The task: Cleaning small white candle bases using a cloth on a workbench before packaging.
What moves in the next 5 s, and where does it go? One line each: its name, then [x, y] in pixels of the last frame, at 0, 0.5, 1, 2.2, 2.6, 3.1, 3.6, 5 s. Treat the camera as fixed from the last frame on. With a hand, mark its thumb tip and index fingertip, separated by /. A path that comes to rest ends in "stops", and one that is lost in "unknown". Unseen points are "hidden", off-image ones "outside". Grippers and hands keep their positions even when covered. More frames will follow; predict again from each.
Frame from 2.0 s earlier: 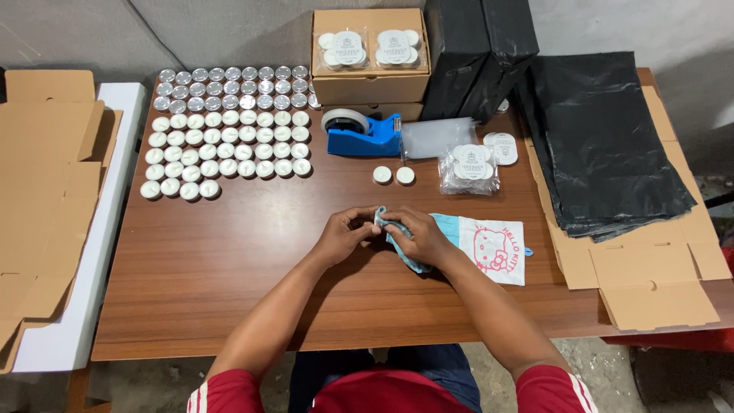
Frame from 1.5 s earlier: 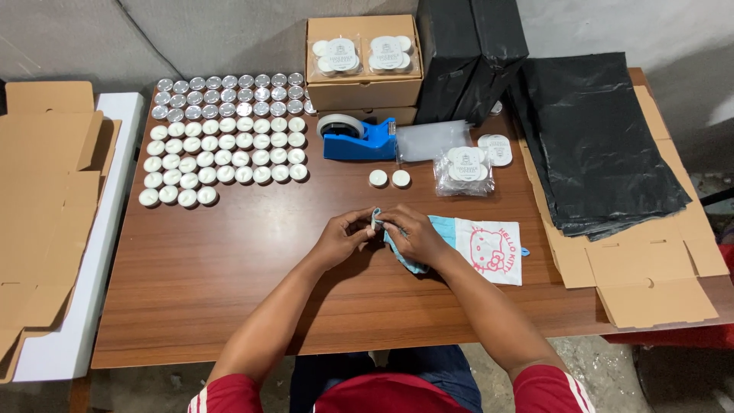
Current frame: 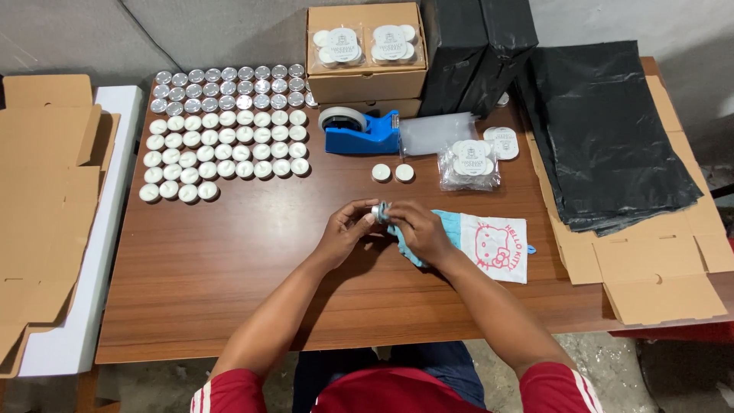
right hand: [393, 214]/[385, 211] [383, 226]/[383, 210] [392, 209]/[385, 204] [388, 214]/[381, 207] [386, 221]/[380, 214] [389, 212]/[381, 206] [388, 217]/[381, 213] [383, 229]/[377, 222]

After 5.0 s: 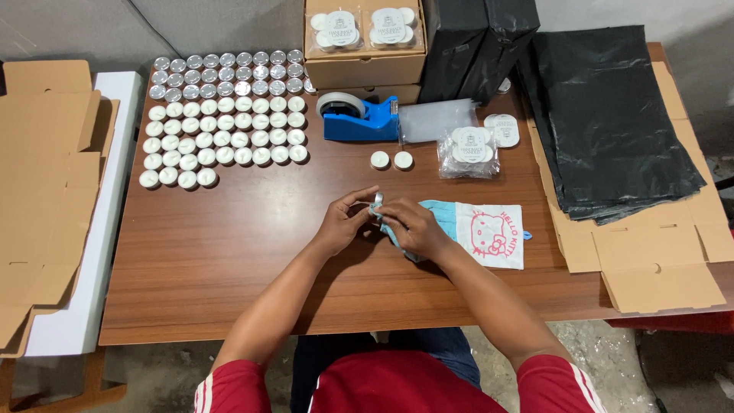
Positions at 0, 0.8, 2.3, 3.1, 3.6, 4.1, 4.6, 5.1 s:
right hand: [381, 216]/[375, 210] [386, 205]/[378, 199] [381, 218]/[376, 210] [386, 207]/[379, 199] [387, 208]/[380, 201] [390, 202]/[382, 196] [380, 213]/[375, 209] [389, 202]/[383, 196]

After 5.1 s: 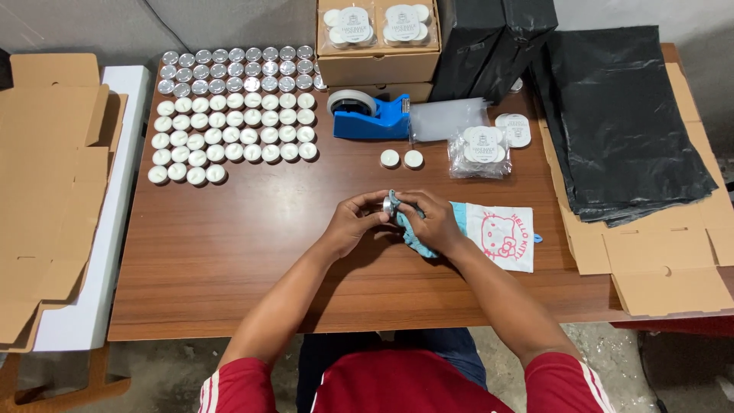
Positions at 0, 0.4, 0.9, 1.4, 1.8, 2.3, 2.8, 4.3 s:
left hand: [390, 218]/[388, 192] [391, 222]/[384, 189] [382, 206]/[383, 189] [384, 207]/[385, 188] [384, 209]/[384, 188] [387, 214]/[388, 191] [389, 215]/[387, 194] [392, 216]/[390, 197]
right hand: [400, 201]/[395, 194] [395, 206]/[391, 199] [398, 207]/[393, 202] [390, 209]/[385, 203] [389, 216]/[382, 211] [395, 209]/[388, 203] [395, 212]/[388, 205] [398, 206]/[394, 199]

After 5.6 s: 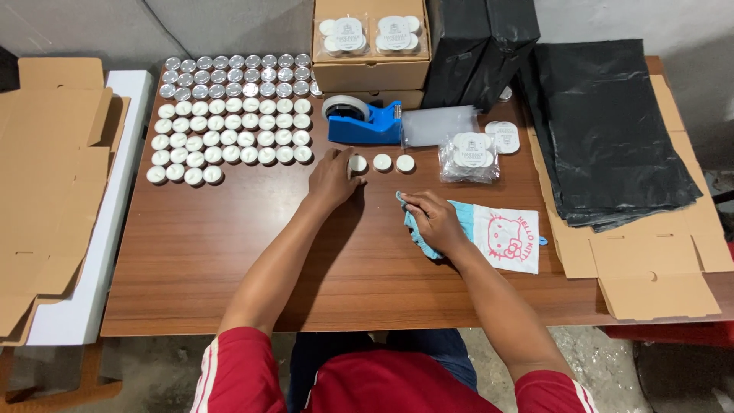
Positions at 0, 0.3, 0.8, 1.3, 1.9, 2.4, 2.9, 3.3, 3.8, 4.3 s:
white tealight candle in metal cup: [212, 174] [212, 174] [250, 179] [325, 194] [373, 202] stops
left hand: [358, 180]/[351, 150] [280, 179]/[273, 169] [264, 191]/[248, 185] [327, 203]/[325, 184] [376, 215]/[375, 195] stops
right hand: [409, 203]/[401, 194] [407, 203]/[399, 195] [406, 203]/[401, 192] [400, 217]/[401, 211] [387, 209]/[384, 203] [386, 207]/[382, 201] [382, 216]/[378, 210] [379, 219]/[377, 213] [385, 208]/[383, 202] [380, 212]/[376, 204]

